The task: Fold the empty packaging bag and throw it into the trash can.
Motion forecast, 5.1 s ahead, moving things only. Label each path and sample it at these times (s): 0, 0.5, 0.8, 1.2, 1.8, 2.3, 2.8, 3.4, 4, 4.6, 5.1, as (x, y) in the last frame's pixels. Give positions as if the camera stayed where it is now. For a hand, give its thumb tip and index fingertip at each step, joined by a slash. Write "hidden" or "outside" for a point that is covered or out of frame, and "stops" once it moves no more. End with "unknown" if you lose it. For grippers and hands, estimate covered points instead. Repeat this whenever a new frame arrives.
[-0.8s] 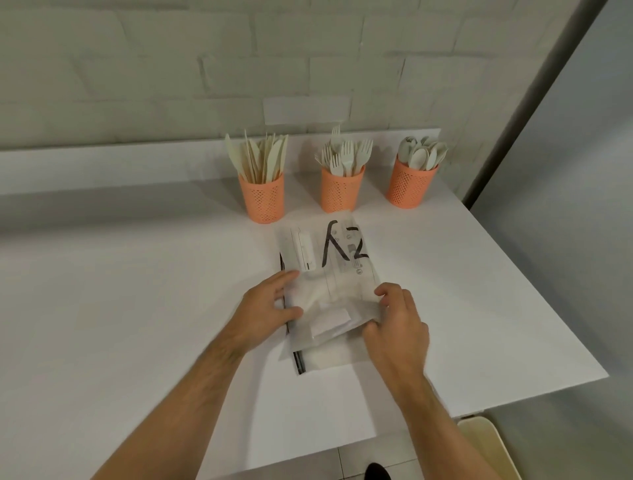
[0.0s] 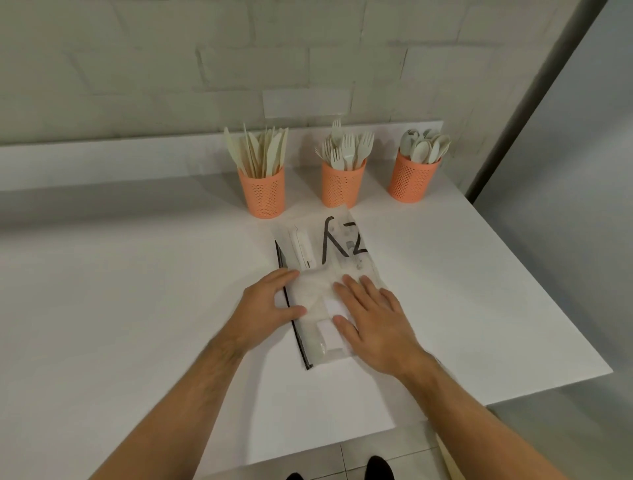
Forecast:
translucent packaging bag with black lettering: (328, 287) (328, 284) (332, 284) (338, 287) (337, 287) (336, 288) (337, 287) (347, 263) (365, 246) (377, 257) (348, 223)
left hand: (304, 310)/(295, 269) (320, 295)/(315, 264) (324, 296)/(313, 263) (342, 305)/(316, 264) (342, 307)/(315, 264) (304, 284)/(275, 277) (318, 282)/(314, 273) (316, 262)/(300, 254) (324, 246)/(330, 238) (313, 233)/(313, 242) (311, 245)/(315, 232)
right hand: (338, 313)/(337, 281) (340, 313)/(338, 278) (323, 296)/(314, 270) (337, 249)/(333, 225) (291, 245)/(283, 226) (346, 276)/(346, 248) (345, 278)/(344, 248) (370, 257)/(356, 257) (391, 240)/(375, 238) (414, 220)/(408, 219) (389, 227)/(374, 219)

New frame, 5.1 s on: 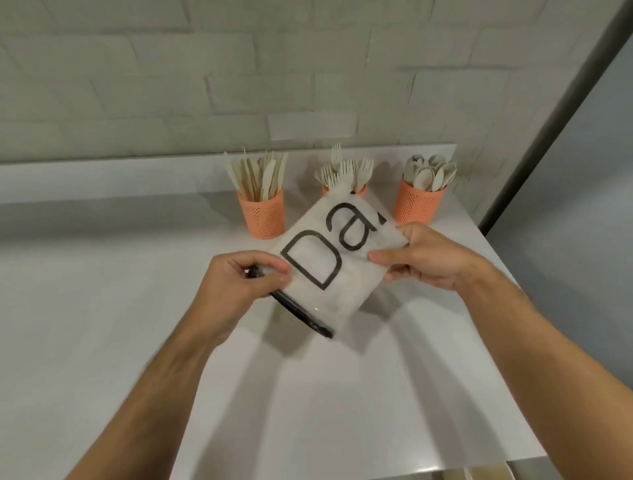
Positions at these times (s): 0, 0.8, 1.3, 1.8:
translucent packaging bag with black lettering: (329, 257) (402, 310) outside outside
left hand: (289, 278)/(291, 267) (357, 289)/(360, 272) (589, 465)/(616, 383) (623, 450)/(612, 437)
right hand: (373, 263)/(362, 252) (459, 323)/(446, 302) outside outside

